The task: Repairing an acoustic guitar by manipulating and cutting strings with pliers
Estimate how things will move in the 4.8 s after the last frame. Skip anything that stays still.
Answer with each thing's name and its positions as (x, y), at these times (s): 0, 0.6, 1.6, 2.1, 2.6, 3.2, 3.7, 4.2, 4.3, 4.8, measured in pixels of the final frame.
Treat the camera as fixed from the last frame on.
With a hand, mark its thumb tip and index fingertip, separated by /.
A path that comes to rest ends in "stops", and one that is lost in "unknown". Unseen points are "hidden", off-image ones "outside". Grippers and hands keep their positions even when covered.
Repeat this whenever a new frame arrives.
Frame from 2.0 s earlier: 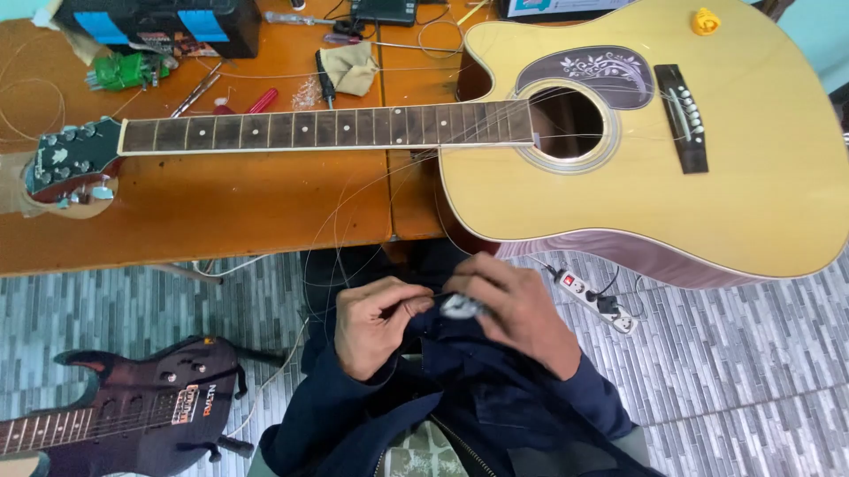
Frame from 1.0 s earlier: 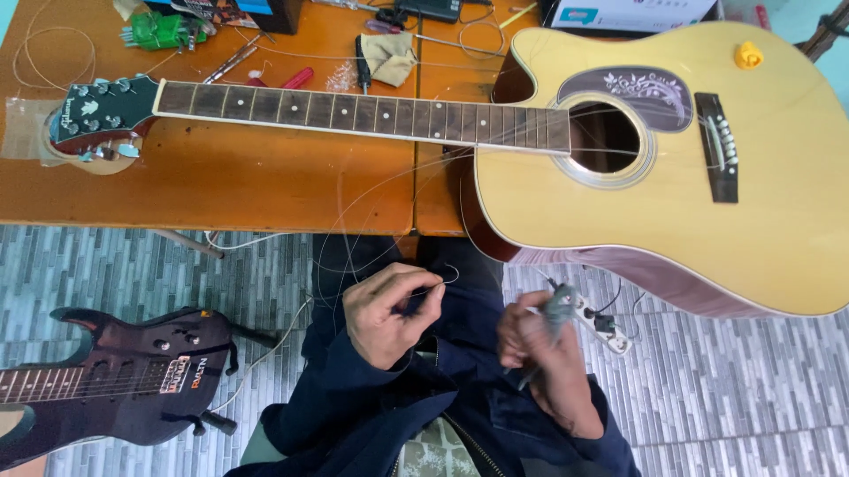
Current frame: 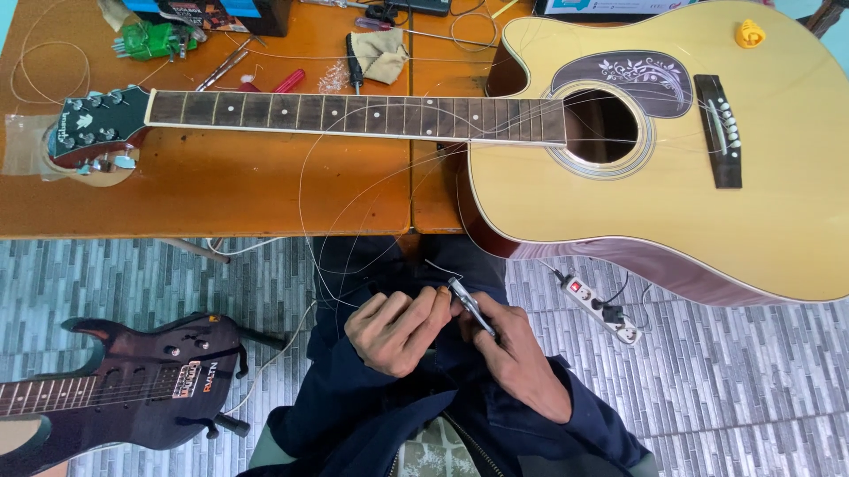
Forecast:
silver pliers: (472, 306) (483, 300) (483, 300) (486, 305) (482, 295) (490, 313) (478, 315) (472, 313) (472, 312) (470, 292)
thin metal guitar string: (313, 146) (354, 173) (367, 184) (368, 186) (366, 192) (373, 181) (368, 182) (369, 183) (369, 182) (368, 191)
left hand: (448, 292)/(440, 291) (455, 299)/(452, 289) (448, 304)/(457, 297) (450, 303)/(460, 299) (450, 297)/(460, 291) (447, 295)/(454, 298) (446, 307)/(452, 318) (445, 311)/(451, 322) (444, 312)/(452, 321) (444, 287)/(446, 283)
right hand: (478, 335)/(452, 318) (477, 297)/(469, 303) (482, 303)/(476, 302) (480, 308)/(477, 317) (473, 304)/(468, 291) (486, 324)/(470, 320) (468, 328)/(454, 315) (460, 328)/(448, 307) (457, 326)/(449, 305) (457, 297)/(458, 293)

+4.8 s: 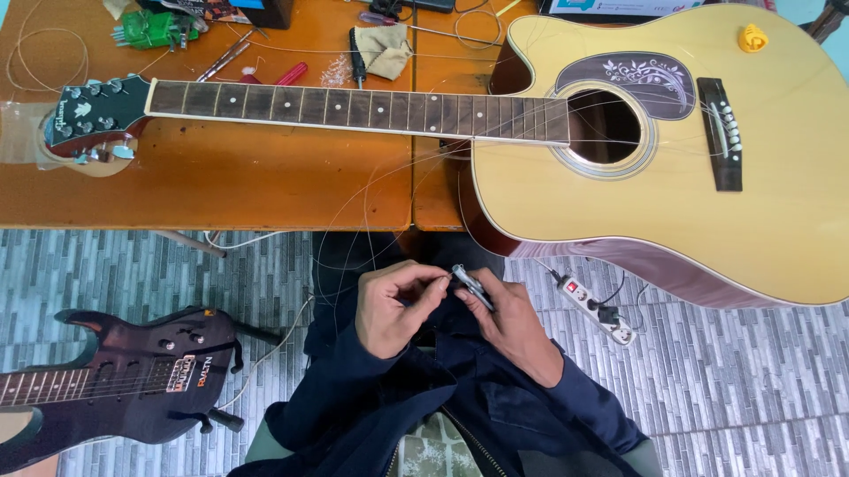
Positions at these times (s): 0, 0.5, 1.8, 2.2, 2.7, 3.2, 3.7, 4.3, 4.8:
silver pliers: (472, 286) (466, 281) (475, 293) (480, 301) (476, 304) (468, 304) (468, 300) (499, 295) (475, 305)
thin metal guitar string: (371, 183) (372, 179) (367, 184) (368, 183) (375, 181) (371, 182) (395, 185) (362, 184) (374, 188)
left hand: (447, 281)/(449, 277) (443, 268)/(445, 261) (441, 274)/(446, 279) (447, 285)/(451, 292) (443, 304)/(440, 305) (448, 301)/(443, 302) (442, 300)/(435, 311) (424, 269)/(431, 282) (438, 293)/(443, 302)
right hand: (460, 291)/(459, 288) (457, 285)/(466, 278) (470, 296)/(453, 313) (469, 314)/(465, 327) (467, 314)/(446, 304) (462, 315)/(447, 307) (470, 313)/(469, 295) (509, 303)/(478, 314) (465, 317)/(463, 338)

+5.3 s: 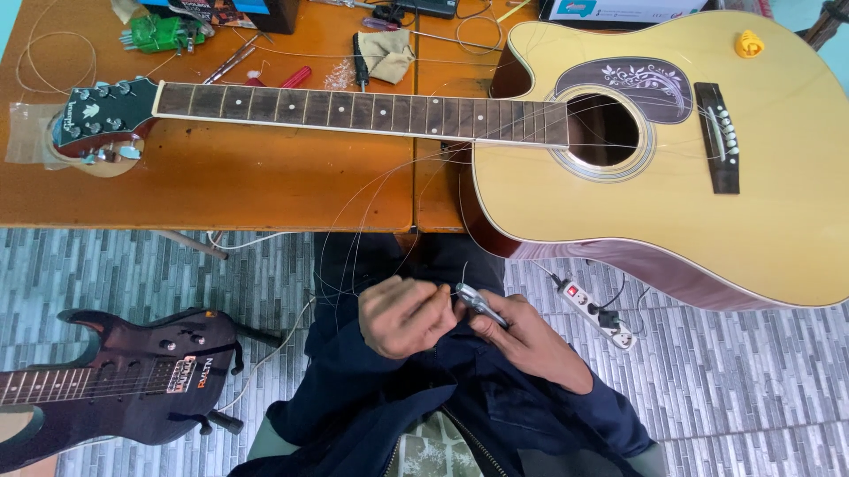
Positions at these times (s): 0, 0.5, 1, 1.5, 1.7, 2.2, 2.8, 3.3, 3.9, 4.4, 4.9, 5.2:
silver pliers: (480, 303) (477, 298) (484, 295) (470, 298) (490, 288) (517, 280) (474, 289) (500, 261) (527, 274) (456, 290) (458, 288) (463, 291)
left hand: (440, 289)/(448, 296) (451, 298)/(449, 300) (449, 294)/(448, 295) (444, 288)/(445, 290) (439, 293)/(442, 294) (447, 308)/(448, 308) (425, 276)/(433, 287) (443, 287)/(453, 283) (425, 278)/(430, 277) (432, 291)/(437, 297) stops
right hand: (468, 315)/(476, 339) (470, 296)/(464, 298) (472, 302)/(458, 297) (456, 303)/(448, 295) (473, 298)/(460, 293) (478, 288)/(477, 293) (465, 291)/(443, 291) (466, 269)/(466, 269) (504, 269)/(487, 266) (447, 290)/(441, 265) (452, 290)/(444, 262) (458, 292)/(452, 266)

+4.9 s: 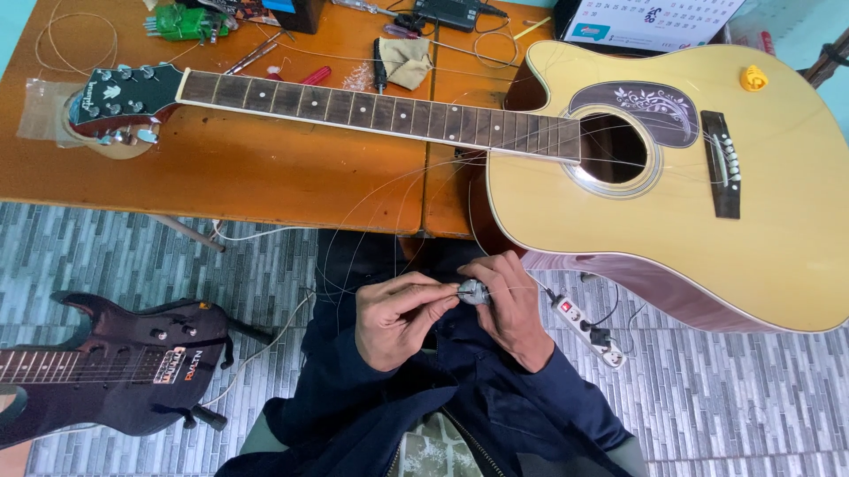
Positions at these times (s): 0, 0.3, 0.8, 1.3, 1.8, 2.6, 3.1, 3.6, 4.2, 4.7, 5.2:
silver pliers: (472, 291) (476, 295) (481, 288) (476, 326) (479, 304) (490, 306) (519, 300) (548, 295) (544, 285) (545, 295) (518, 298)
thin metal guitar string: (402, 196) (398, 194) (392, 197) (387, 193) (375, 196) (395, 194) (398, 195) (363, 169) (386, 186) (362, 182) (371, 183)
left hand: (452, 296)/(458, 293) (453, 296)/(458, 295) (440, 284)/(452, 283) (452, 284)/(458, 280) (441, 278)/(466, 291) (459, 285)/(453, 298) (468, 308)/(463, 290) (441, 279)/(450, 275) (457, 287)/(464, 282) (460, 291)/(466, 288) (447, 284)/(452, 276)
right hand: (467, 293)/(459, 265) (471, 294)/(466, 270) (476, 286)/(472, 264) (483, 327)/(460, 277) (480, 291)/(465, 277) (487, 305)/(467, 286) (505, 290)/(490, 283) (501, 284)/(494, 273) (483, 273)/(484, 274) (486, 284)/(489, 284) (497, 286)/(486, 276)

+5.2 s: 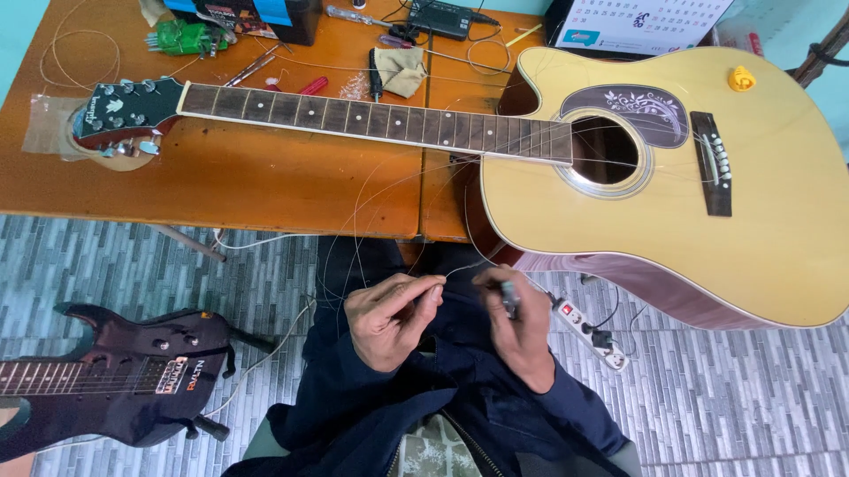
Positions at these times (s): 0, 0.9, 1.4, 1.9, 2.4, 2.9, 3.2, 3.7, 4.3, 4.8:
silver pliers: (509, 298) (474, 292) (472, 291) (469, 297) (481, 287) (477, 288) (477, 289) (483, 277) (469, 291) (470, 288)
thin metal guitar string: (361, 189) (375, 190) (356, 178) (346, 175) (347, 187) (361, 202) (355, 179) (358, 192) (373, 199) (370, 191)
left hand: (438, 286)/(443, 279) (450, 300)/(456, 307) (448, 294)/(456, 287) (427, 280)/(451, 276) (435, 283)/(457, 280) (452, 292)/(460, 288) (444, 287)/(456, 287) (461, 303)/(454, 263) (443, 297)/(450, 295) (440, 288)/(456, 266)
right hand: (489, 287)/(478, 278) (455, 302)/(449, 274) (457, 299)/(459, 278) (455, 300)/(461, 296) (465, 299)/(466, 276) (457, 295)/(466, 279) (458, 295)/(468, 282) (466, 286)/(473, 272) (475, 293)/(464, 270) (485, 288)/(471, 271)

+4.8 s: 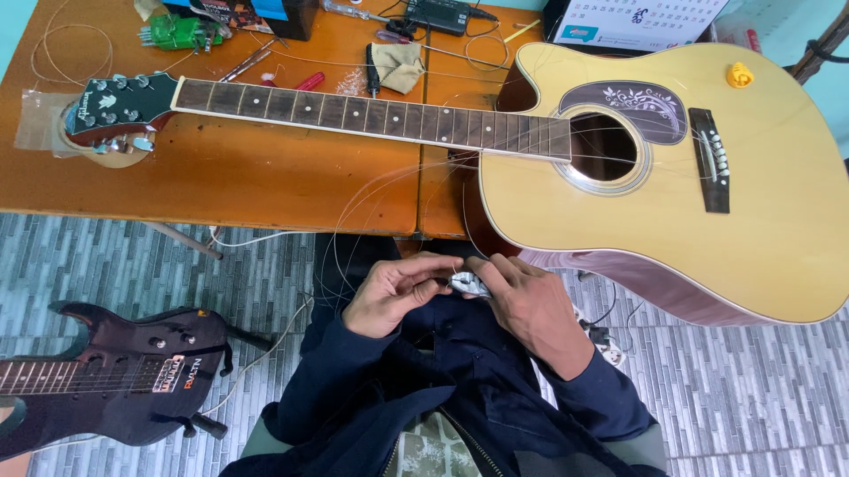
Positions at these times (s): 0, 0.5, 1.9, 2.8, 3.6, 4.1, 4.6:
silver pliers: (470, 284) (462, 286) (470, 259) (468, 268) (479, 265) (474, 264) (462, 276)
thin metal guitar string: (369, 186) (373, 193) (351, 174) (352, 173) (350, 158) (352, 165) (373, 192)
left hand: (439, 283)/(456, 262) (442, 294)/(442, 238) (443, 261)/(439, 247) (442, 272)/(442, 267) (441, 272)/(444, 267) (444, 272)/(447, 267) (440, 274)/(449, 278)
right hand: (484, 283)/(470, 267) (483, 277)/(462, 263) (467, 266)/(470, 243) (462, 275)/(466, 252) (462, 275)/(469, 263) (462, 272)/(468, 260) (457, 281)/(466, 273)

